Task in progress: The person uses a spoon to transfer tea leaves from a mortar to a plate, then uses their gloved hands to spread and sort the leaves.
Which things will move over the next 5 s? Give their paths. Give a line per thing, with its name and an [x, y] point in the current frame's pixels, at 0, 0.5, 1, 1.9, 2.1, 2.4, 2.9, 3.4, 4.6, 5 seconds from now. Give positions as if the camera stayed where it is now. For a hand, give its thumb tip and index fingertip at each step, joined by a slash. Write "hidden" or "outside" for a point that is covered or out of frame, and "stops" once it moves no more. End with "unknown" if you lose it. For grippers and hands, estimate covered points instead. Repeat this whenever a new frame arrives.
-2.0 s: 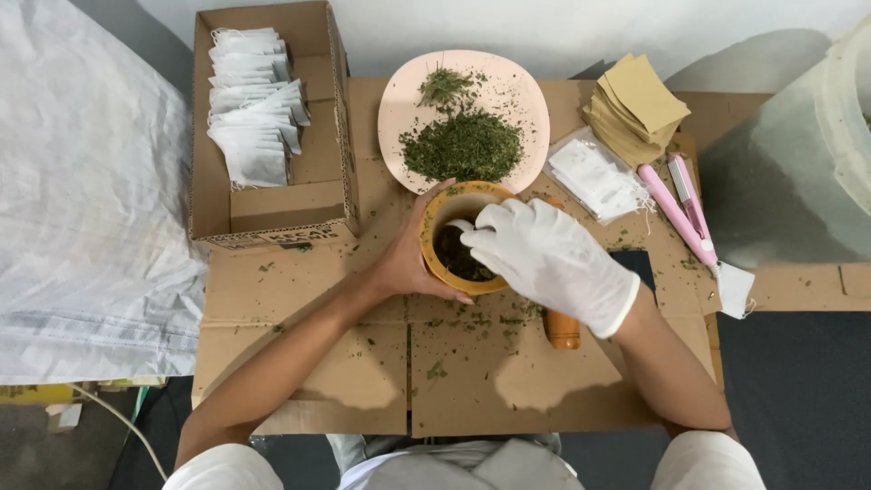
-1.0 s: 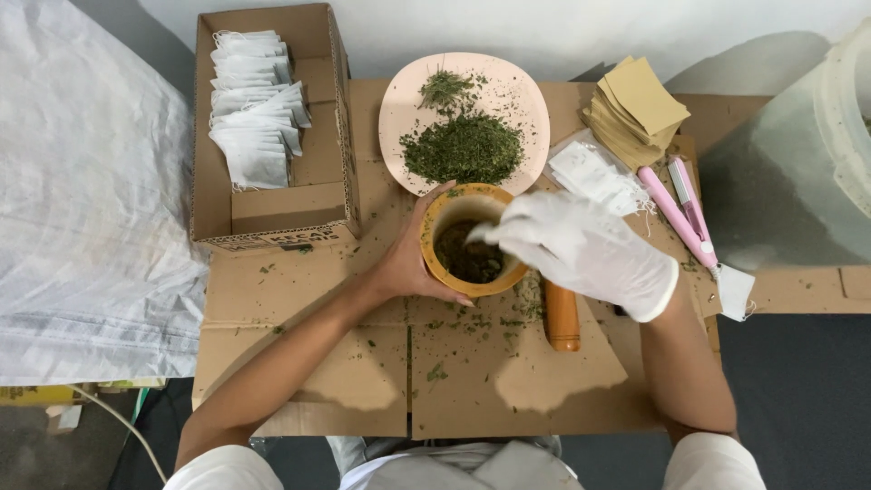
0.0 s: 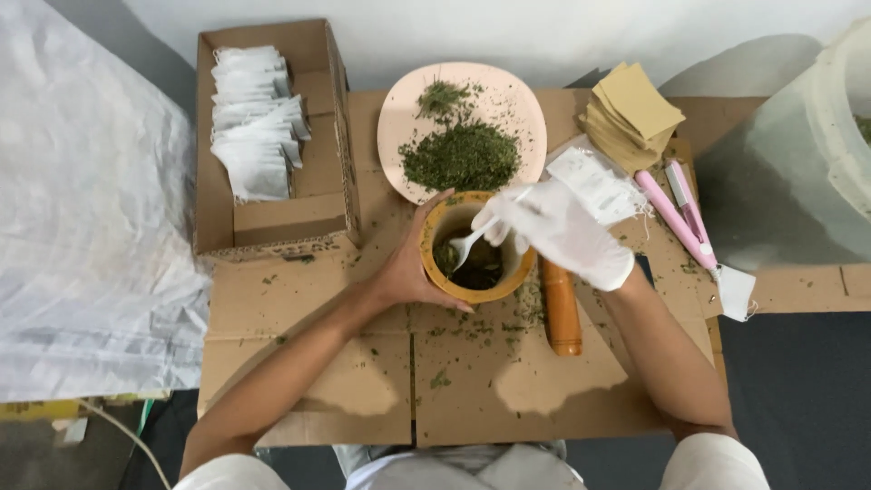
white plastic spoon: [482, 230] [497, 203] [512, 136] [458, 274] [473, 229] [474, 275] [459, 233] [462, 272] [485, 252] [476, 242]
right hand: [492, 201]/[483, 232] [525, 161]/[507, 186] [525, 150]/[522, 142] [476, 288]/[477, 291] [496, 251]/[498, 246] [491, 283]/[492, 283] [471, 252]/[483, 247] [481, 270]/[497, 276] [489, 261]/[509, 263] [477, 260]/[498, 262]

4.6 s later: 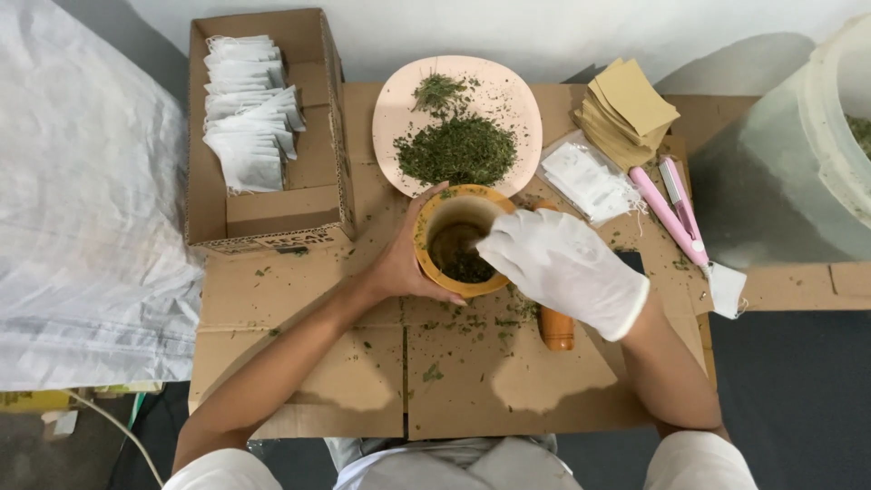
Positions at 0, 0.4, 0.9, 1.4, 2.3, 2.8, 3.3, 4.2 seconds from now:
white plastic spoon: [480, 246] [471, 236] [453, 260] [483, 225] [476, 224] [494, 190] [510, 124] [455, 228]
right hand: [484, 255]/[504, 258] [472, 254]/[493, 256] [463, 267]/[466, 274] [495, 235]/[502, 233] [488, 189]/[484, 223] [530, 153]/[510, 176] [524, 152]/[522, 143] [471, 243]/[473, 243]

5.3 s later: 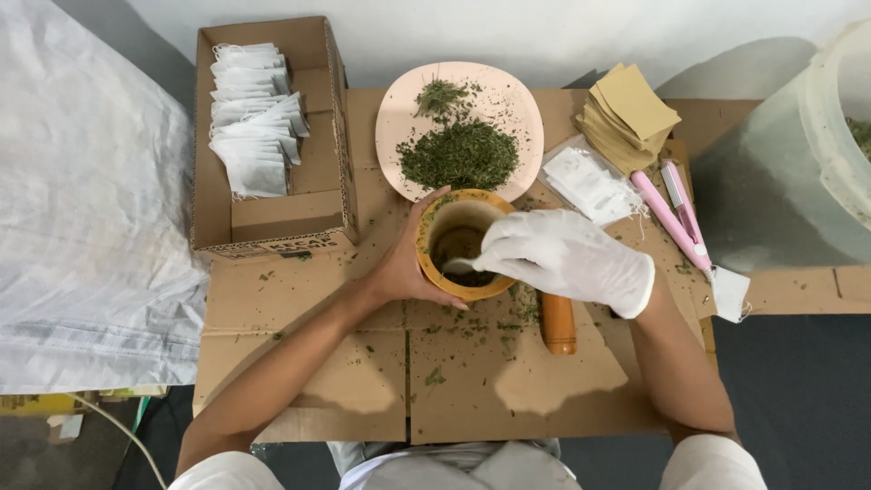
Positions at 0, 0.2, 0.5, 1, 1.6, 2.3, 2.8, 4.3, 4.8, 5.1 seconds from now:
white plastic spoon: [464, 264] [460, 247] [477, 247] [455, 271] [478, 221] [496, 145] [476, 225] [479, 217] [520, 151] [516, 143]
right hand: [488, 268]/[485, 266] [479, 259]/[476, 264] [501, 254]/[502, 260] [460, 239]/[465, 266] [501, 180]/[489, 203] [508, 159]/[502, 156] [491, 224]/[489, 236] [506, 173]/[491, 197] [560, 124]/[539, 132] [522, 148]/[514, 150]

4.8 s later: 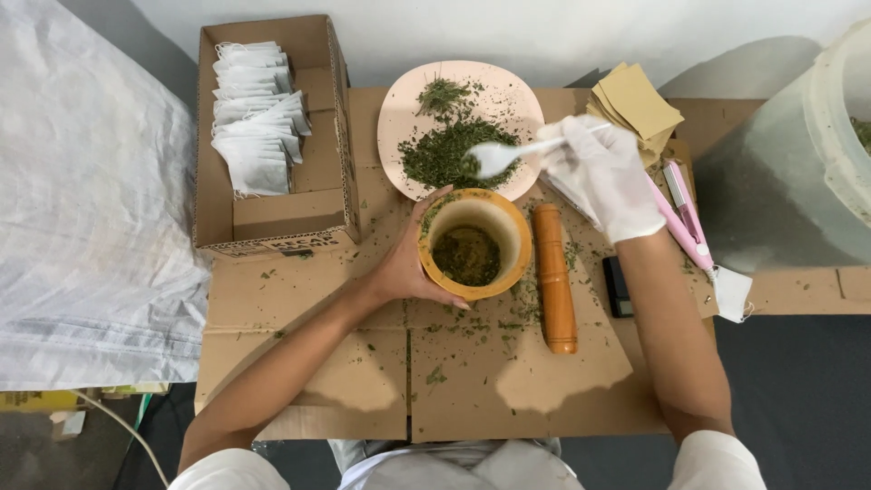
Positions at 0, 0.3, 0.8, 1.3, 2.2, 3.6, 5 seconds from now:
white plastic spoon: [523, 150] [518, 142] [487, 220] [463, 251] [457, 271] [470, 223] [496, 142]
right hand: [562, 123]/[542, 130] [525, 147]/[516, 148] [494, 208]/[490, 217] [478, 275]/[488, 274] [469, 265]/[486, 280] [493, 174]/[485, 221] [512, 159]/[512, 155]

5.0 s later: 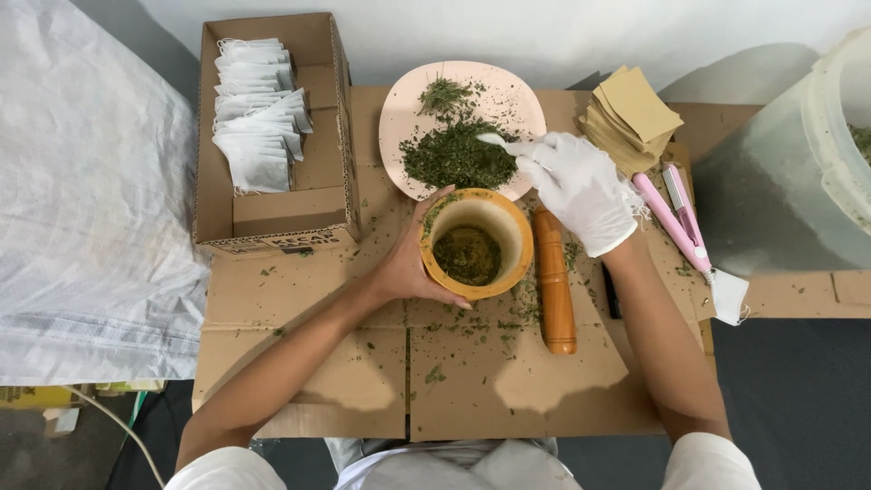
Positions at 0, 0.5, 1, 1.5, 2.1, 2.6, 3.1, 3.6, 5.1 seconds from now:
white plastic spoon: [499, 142] [480, 228] [475, 274] [495, 229] [525, 152] [543, 160] [457, 267] [483, 219] hidden
right hand: [516, 159]/[515, 155] [495, 219]/[495, 236] [479, 247]/[492, 273] [516, 178]/[507, 223] [582, 121]/[547, 142] [602, 125]/[567, 158] [457, 234]/[467, 267] [516, 173]/[498, 212] [440, 247]/[465, 265]

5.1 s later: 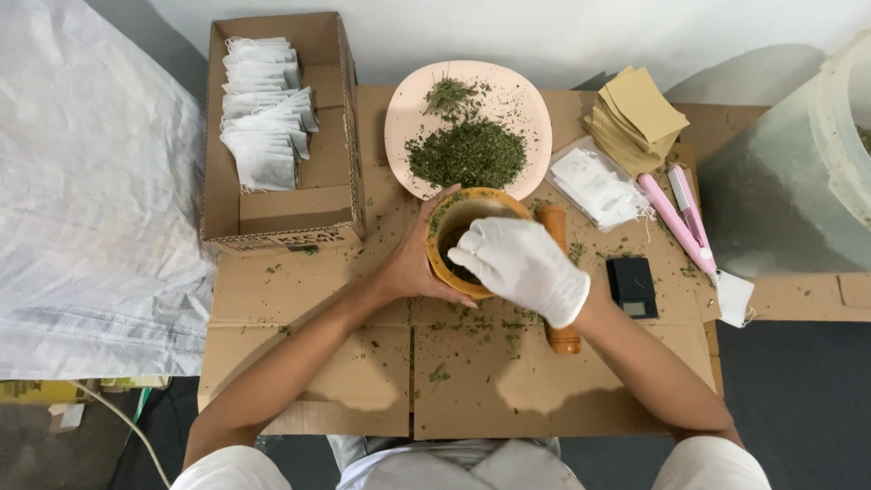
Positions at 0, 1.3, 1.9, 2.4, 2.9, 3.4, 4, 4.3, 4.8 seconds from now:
white plastic spoon: hidden [504, 199] [550, 150] [497, 226] [468, 247] [413, 257] [416, 256] [419, 251] [424, 243]
wooden mortar: [479, 244] [486, 242] [484, 244] [482, 244] [444, 268] [395, 284] [395, 284] [389, 292] [388, 295]
wooden pestle: [559, 278] [559, 278] [559, 278] [559, 278] [559, 278] [562, 285] [597, 238] [412, 287] [394, 245]
left hand: [467, 305]/[452, 182] [475, 310]/[461, 186] [474, 307]/[458, 185] [474, 310]/[457, 184] [446, 330]/[414, 205] [422, 347]/[339, 235] [423, 348]/[337, 238] [424, 350]/[342, 245] [422, 351]/[340, 249]
right hand: [447, 244]/[471, 262] [539, 141]/[521, 173] [590, 128]/[567, 147] [497, 196]/[495, 204] [511, 200]/[512, 205] [526, 263]/[563, 228] [581, 242]/[662, 186] [386, 304]/[396, 239] [440, 263]/[454, 203]

